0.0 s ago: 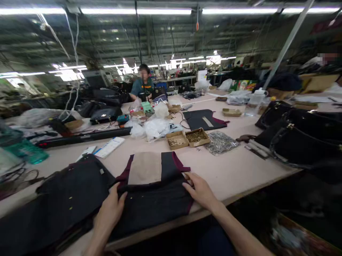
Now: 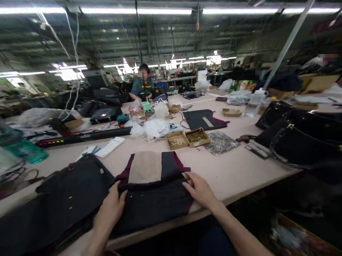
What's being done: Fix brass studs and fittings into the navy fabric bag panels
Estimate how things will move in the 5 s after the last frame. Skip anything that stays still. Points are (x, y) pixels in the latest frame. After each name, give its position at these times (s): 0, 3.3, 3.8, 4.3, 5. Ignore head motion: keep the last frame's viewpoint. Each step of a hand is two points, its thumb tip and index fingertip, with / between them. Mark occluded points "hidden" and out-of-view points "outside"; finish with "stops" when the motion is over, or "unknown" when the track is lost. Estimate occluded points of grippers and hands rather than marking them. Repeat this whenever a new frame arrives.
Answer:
navy bag panel with beige patch and maroon lining: (153, 188) (149, 176) stops
small brass stud: hidden hidden (195, 133) (187, 139) (177, 190)
right hand: (185, 183)/(183, 175) (192, 138)/(192, 139) (194, 133)/(194, 133) (186, 139)/(186, 139) (176, 187)/(176, 188)

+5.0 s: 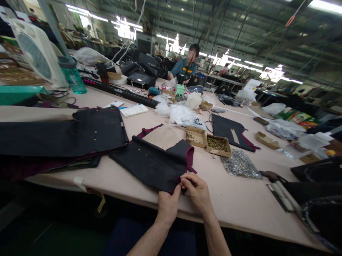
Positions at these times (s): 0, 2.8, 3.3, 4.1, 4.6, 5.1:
small brass stud: hidden hidden (216, 136) (177, 180) stops
right hand: (182, 180)/(180, 180) (214, 145)/(212, 144) (215, 137)/(215, 138) (180, 181)/(178, 181) (178, 179)/(182, 173) (179, 181)/(181, 180)

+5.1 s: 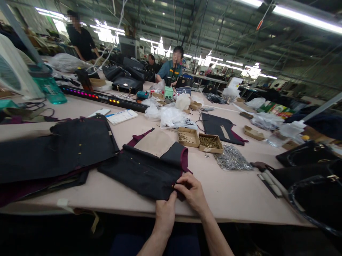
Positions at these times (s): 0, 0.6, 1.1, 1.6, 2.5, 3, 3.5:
navy bag panel with beige patch and maroon lining: (150, 163) (149, 163) (149, 163) (148, 164) (152, 165) (154, 170) (155, 167)
small brass stud: hidden hidden hidden (175, 185) (175, 192) hidden hidden
small brass stud: (173, 186) (173, 187) (172, 187) (172, 188) (173, 196) hidden hidden
left hand: (176, 190)/(172, 184) (176, 189)/(172, 184) (177, 190)/(172, 185) (175, 190)/(173, 188) (159, 203)/(170, 189) (169, 191)/(174, 191) (171, 185)/(172, 185)
right hand: (175, 186)/(178, 184) (176, 185)/(174, 185) (173, 183)/(179, 179) (181, 195)/(183, 181) (183, 199)/(177, 195) (187, 189)/(182, 190) (182, 187)/(181, 181)

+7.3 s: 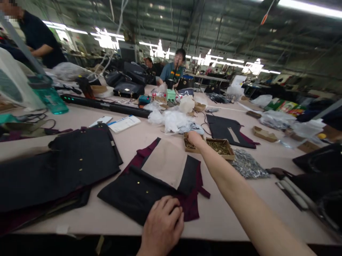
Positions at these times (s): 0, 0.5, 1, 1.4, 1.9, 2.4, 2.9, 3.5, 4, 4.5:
navy bag panel with beige patch and maroon lining: (154, 184) (155, 182) (154, 182) (155, 182) (156, 184) (157, 184) (156, 184) (159, 185) stops
small brass stud cap: hidden hidden hidden (186, 146) (186, 210) (186, 210) (187, 211) (188, 212) (192, 216) (190, 214)
left hand: (180, 213)/(183, 213) (182, 213)/(183, 213) (182, 214)/(183, 214) (183, 215)/(183, 214) (183, 218)/(183, 215) (183, 218)/(183, 215) (183, 219)/(183, 215) stops
right hand: (186, 140)/(189, 139) (184, 140)/(187, 139) (183, 138)/(186, 138) (187, 149)/(186, 150) (188, 210)/(188, 213) (189, 209)/(186, 213) (191, 212)/(187, 214) (194, 216)/(187, 215) (194, 216)/(190, 212) (189, 213)/(188, 212)

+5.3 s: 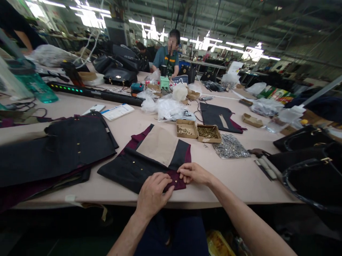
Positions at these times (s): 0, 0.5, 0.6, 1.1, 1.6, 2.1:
left hand: (171, 187)/(172, 183) (169, 184)/(173, 180) (169, 183)/(173, 179) (172, 184)/(174, 179) (170, 182)/(175, 175) (173, 181)/(175, 180)
right hand: (177, 173)/(178, 176) (179, 173)/(177, 174) (181, 173)/(178, 174) (176, 185)/(177, 180) (177, 180)/(176, 179) (178, 183)/(176, 184)

